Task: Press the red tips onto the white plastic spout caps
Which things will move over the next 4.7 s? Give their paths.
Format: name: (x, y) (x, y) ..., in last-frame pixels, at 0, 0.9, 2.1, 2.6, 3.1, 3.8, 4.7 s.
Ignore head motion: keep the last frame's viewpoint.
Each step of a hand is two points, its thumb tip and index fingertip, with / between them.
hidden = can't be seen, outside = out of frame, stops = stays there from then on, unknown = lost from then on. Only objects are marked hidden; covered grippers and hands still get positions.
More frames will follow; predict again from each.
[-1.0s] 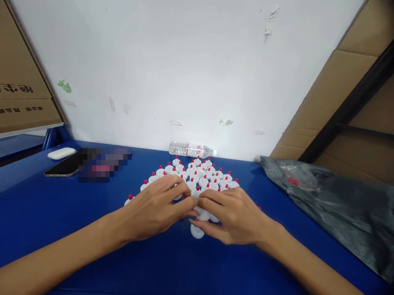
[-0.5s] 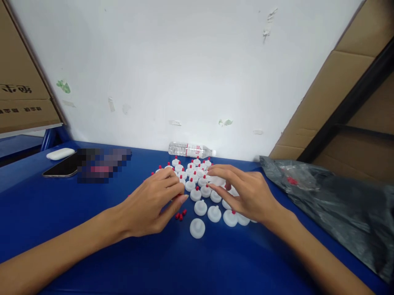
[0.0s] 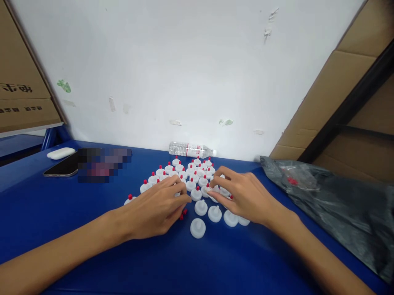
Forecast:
white plastic spout cap: (214, 192) (208, 204) stops
white plastic spout cap: hidden (224, 200) (206, 183) (202, 197) (199, 204) (222, 174) (217, 198)
small red tip: hidden hidden (214, 186) (194, 206) (188, 202) hidden hidden
left hand: (184, 203)/(190, 208) (182, 208)/(183, 215) (185, 201)/(194, 199) (196, 212)/(191, 206) (191, 203)/(187, 204) (181, 192)/(172, 204) (183, 206)/(191, 208)
right hand: (211, 192)/(214, 188) (209, 197)/(210, 199) (210, 188)/(206, 175) (201, 203)/(196, 200) (193, 213)/(192, 200) (221, 177)/(215, 174) (214, 194)/(217, 195)

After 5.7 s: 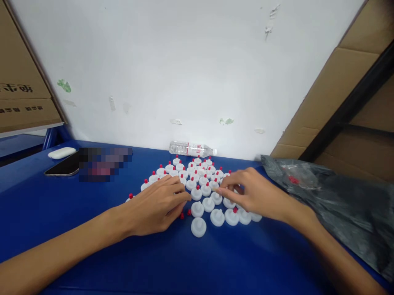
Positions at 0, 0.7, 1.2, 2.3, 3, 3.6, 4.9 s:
white plastic spout cap: (231, 217) (224, 185) (202, 204) (230, 177) (231, 210) (230, 217) (230, 217)
white plastic spout cap: (229, 202) (229, 202) (229, 202) (229, 202) (230, 201) (230, 201) (202, 203)
small red tip: (235, 211) (230, 178) (197, 210) (183, 195) hidden hidden hidden
small red tip: hidden (233, 196) (233, 196) (233, 196) (233, 195) (233, 195) (189, 198)
left hand: (183, 201)/(189, 207) (184, 200)/(192, 202) (199, 215)/(188, 206) (185, 196)/(182, 201) (187, 205)/(188, 208) (188, 204)/(185, 211) (191, 201)/(188, 204)
right hand: (218, 191)/(227, 199) (224, 183)/(227, 183) (202, 199)/(200, 205) (222, 179)/(220, 171) (226, 205)/(233, 207) (229, 192)/(238, 198) (198, 214)/(194, 201)

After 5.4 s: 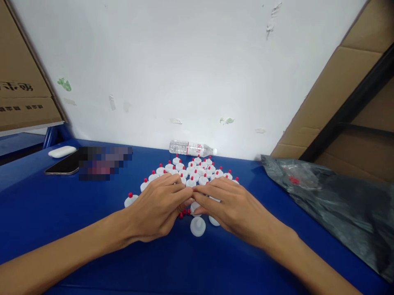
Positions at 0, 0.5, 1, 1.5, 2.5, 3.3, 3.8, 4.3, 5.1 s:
white plastic spout cap: (198, 202) (195, 188) (195, 187) (194, 197) hidden (233, 190) (228, 203) stops
white plastic spout cap: (242, 203) (242, 203) (242, 203) (242, 203) (242, 203) (242, 203) (242, 203) (241, 202) (205, 196)
small red tip: hidden hidden hidden hidden (247, 198) hidden hidden (245, 197) (196, 203)
left hand: (185, 199)/(183, 210) (190, 188)/(178, 209) (189, 181)/(175, 206) (181, 203)/(174, 217) (171, 167)/(148, 188) (185, 201)/(190, 201) (180, 202)/(183, 205) (175, 211)/(177, 209) (192, 206)/(190, 200)
right hand: (196, 208)/(194, 201) (201, 197)/(192, 192) (205, 208)/(190, 192) (192, 210)/(188, 203) unknown

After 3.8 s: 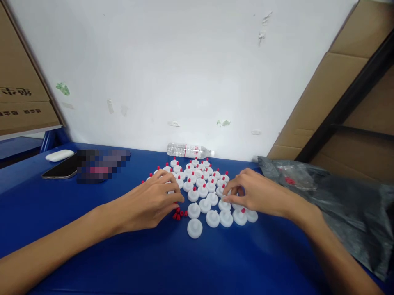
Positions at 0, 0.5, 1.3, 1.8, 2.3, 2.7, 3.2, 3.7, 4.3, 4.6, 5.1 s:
white plastic spout cap: (238, 206) (237, 203) (200, 197) (195, 205) (233, 165) (240, 199) (236, 205) stops
white plastic spout cap: (251, 216) (251, 216) (251, 216) (251, 216) (251, 216) (251, 216) (251, 215) (246, 195) (209, 184) (197, 196) (195, 200)
small red tip: hidden (241, 198) (192, 204) (185, 204) (180, 200) (175, 198) hidden hidden hidden hidden hidden
small red tip: (254, 208) (254, 208) (254, 208) (254, 208) (254, 208) (254, 208) (255, 209) (249, 187) (203, 189) (187, 201) (187, 200)
left hand: (177, 204)/(180, 207) (172, 213)/(174, 211) (188, 208)/(186, 202) (187, 204)/(182, 211) (176, 189)/(168, 204) (177, 201)/(176, 204) (174, 207)/(171, 211) (173, 213)/(173, 215) (185, 206)/(186, 198) (185, 204)/(186, 206) (180, 203)/(182, 212)
right hand: (225, 197)/(226, 201) (238, 206)/(238, 204) (199, 201)/(194, 199) (189, 215)/(188, 204) (229, 170)/(226, 167) (235, 195)/(237, 196) (255, 216)/(248, 205) (245, 195)/(248, 196) (208, 188)/(203, 186) (197, 202)/(190, 197) (191, 206)/(191, 199)

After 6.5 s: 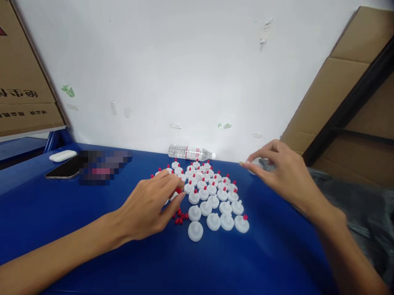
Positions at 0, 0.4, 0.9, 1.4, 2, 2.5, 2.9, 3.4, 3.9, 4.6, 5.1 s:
white plastic spout cap: (255, 166) (256, 211) (253, 214) (251, 218) stops
white plastic spout cap: (242, 224) (242, 224) (242, 223) (234, 197) (200, 200) (207, 197) (235, 173) (242, 216) (240, 222) stops
white plastic spout cap: (233, 197) (233, 197) (233, 197) (233, 197) (233, 197) (233, 197) (233, 197) (233, 197) (233, 196) (237, 179) (224, 183)
small red tip: (245, 218) (245, 218) (245, 217) (240, 189) (191, 202) (186, 201) (182, 201) hidden hidden hidden hidden
small red tip: (235, 191) (235, 191) (235, 191) (235, 191) (235, 191) (235, 191) (235, 191) (235, 191) (237, 184) (240, 174) (215, 183)
left hand: (181, 194)/(179, 197) (182, 197)/(191, 196) (182, 200)/(190, 201) (184, 205)/(188, 207) (188, 205)/(187, 208) (185, 203)/(177, 218) (184, 203)/(184, 208) (183, 200)/(193, 200) (184, 204)/(195, 204) (178, 204)/(194, 205) (179, 203)/(193, 204)
right hand: (244, 165)/(249, 165) (254, 208)/(254, 210) (251, 228)/(242, 219) (239, 196)/(240, 196) (199, 209)/(193, 200) (208, 198)/(202, 193) (234, 177)/(233, 175) (240, 208)/(244, 212) (237, 194)/(236, 196) (239, 178)/(238, 176) (223, 186)/(217, 183)

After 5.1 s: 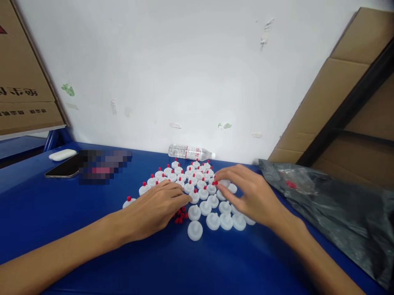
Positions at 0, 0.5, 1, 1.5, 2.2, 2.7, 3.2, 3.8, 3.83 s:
white plastic spout cap: (223, 183) (200, 202) (198, 204) (249, 163) (233, 192) (232, 197) stops
white plastic spout cap: (232, 188) (232, 188) (232, 188) (232, 188) hidden hidden (232, 187) (229, 178) (224, 179)
small red tip: (215, 183) (190, 204) (183, 199) (177, 194) hidden hidden hidden hidden hidden
small red tip: (234, 182) (234, 182) (234, 182) (234, 182) hidden hidden hidden (219, 179) (215, 181)
left hand: (178, 202)/(192, 204) (189, 208)/(186, 213) (190, 205)/(184, 215) (181, 194)/(173, 205) (182, 200)/(194, 196) (184, 200)/(191, 201) (180, 202)/(188, 208) (184, 199)/(194, 196) (183, 198)/(195, 194)
right hand: (222, 185)/(217, 182) (198, 211)/(193, 204) (200, 207)/(190, 202) (245, 162)/(245, 159) (234, 190)/(233, 193) (233, 190)/(232, 195) (232, 185)/(230, 187) (224, 181)/(221, 174) (221, 184)/(216, 177)

